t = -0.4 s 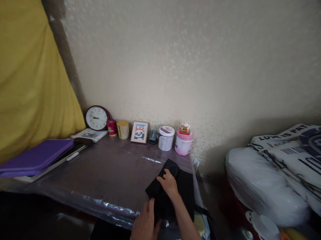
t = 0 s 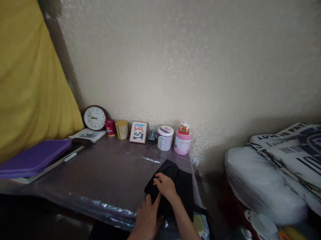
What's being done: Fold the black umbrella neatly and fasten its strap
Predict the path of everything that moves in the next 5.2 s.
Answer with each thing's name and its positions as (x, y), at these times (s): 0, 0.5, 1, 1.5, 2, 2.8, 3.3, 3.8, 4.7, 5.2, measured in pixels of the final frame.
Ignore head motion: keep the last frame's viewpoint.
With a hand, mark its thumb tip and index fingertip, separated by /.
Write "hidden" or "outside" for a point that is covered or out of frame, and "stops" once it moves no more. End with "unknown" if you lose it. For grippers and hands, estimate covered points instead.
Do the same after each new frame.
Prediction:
left hand: (156, 216)/(161, 192) (158, 213)/(157, 194) (158, 213)/(155, 188) (158, 211)/(154, 191) (158, 210)/(154, 191) (158, 210)/(154, 194) (157, 219)/(160, 193) (157, 212)/(158, 190) (156, 212)/(154, 191) (156, 210)/(154, 191)
right hand: (157, 179)/(154, 177) (156, 188)/(153, 191) (164, 167)/(162, 169) (189, 168)/(189, 166) (185, 189)/(186, 186) (161, 173)/(165, 165) (159, 175)/(164, 166) (158, 180)/(153, 178) (167, 164)/(165, 161) (183, 170)/(183, 166)

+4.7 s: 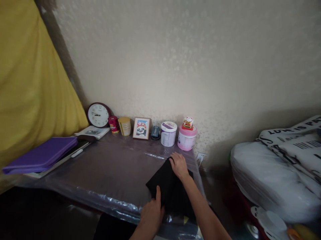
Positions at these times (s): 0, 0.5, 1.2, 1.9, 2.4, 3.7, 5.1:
left hand: (160, 206)/(158, 186) (160, 205)/(158, 187) (160, 201)/(156, 185) (160, 200)/(156, 185) (159, 203)/(156, 185) (158, 204)/(161, 185) (160, 199)/(159, 183)
right hand: (171, 160)/(169, 157) (187, 166)/(187, 162) (191, 180)/(192, 179) (193, 180)/(191, 181) (175, 164)/(173, 162) (164, 182)/(159, 179) (199, 169)/(196, 168)

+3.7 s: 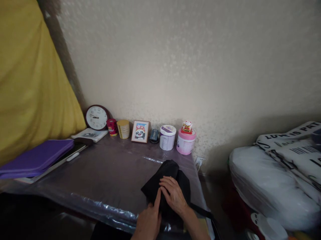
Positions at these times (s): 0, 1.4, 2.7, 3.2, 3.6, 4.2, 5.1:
black folding umbrella: (167, 187) (172, 187) (170, 191) (172, 193) (171, 192) stops
left hand: (157, 212)/(159, 191) (159, 206)/(158, 189) (163, 213)/(160, 203) (162, 216)/(157, 203) (161, 214)/(157, 203) (161, 215)/(155, 198) (158, 226)/(162, 201)
right hand: (163, 188)/(158, 185) (199, 174)/(195, 173) (183, 206)/(183, 199) (191, 196)/(191, 195) (180, 187)/(179, 180) (156, 183)/(159, 174) (160, 197)/(154, 197)

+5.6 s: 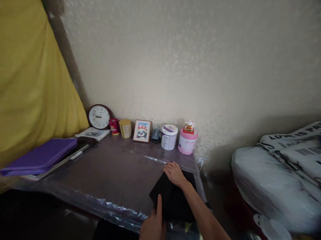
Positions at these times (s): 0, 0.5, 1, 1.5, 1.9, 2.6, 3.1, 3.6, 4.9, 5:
left hand: (160, 223)/(159, 196) (162, 221)/(158, 196) (162, 221)/(158, 196) (162, 220)/(157, 196) (161, 219)/(157, 198) (160, 226)/(165, 203) (161, 225)/(160, 197) (161, 223)/(156, 196) stops
right hand: (165, 170)/(163, 172) (193, 173)/(191, 172) (194, 192)/(194, 190) (179, 188)/(179, 180) (159, 183)/(162, 172) (155, 190)/(154, 182) (162, 196)/(157, 195) (165, 167)/(162, 168) (171, 182)/(170, 174) (165, 180)/(165, 174)

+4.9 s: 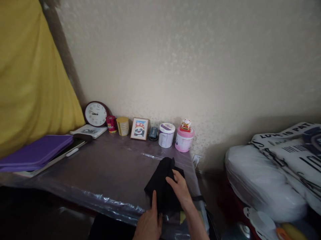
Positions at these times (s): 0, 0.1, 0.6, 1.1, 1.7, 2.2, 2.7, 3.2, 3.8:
left hand: (159, 213)/(153, 192) (159, 213)/(153, 192) (158, 212)/(152, 194) (159, 217)/(160, 194) (158, 213)/(158, 195) (158, 212)/(153, 190) stops
right hand: (167, 177)/(167, 170) (162, 176)/(162, 170) (155, 181)/(158, 172) (155, 182)/(154, 175) (159, 193)/(153, 190) (162, 166)/(158, 166) (188, 173)/(186, 171) (185, 183)/(184, 182) (172, 176)/(173, 170)

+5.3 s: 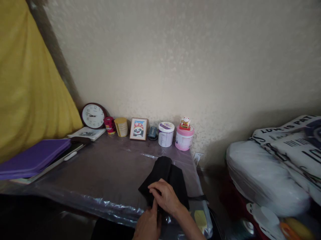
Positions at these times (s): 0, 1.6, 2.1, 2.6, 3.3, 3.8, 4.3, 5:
black folding umbrella: (164, 185) hidden hidden (171, 189) stops

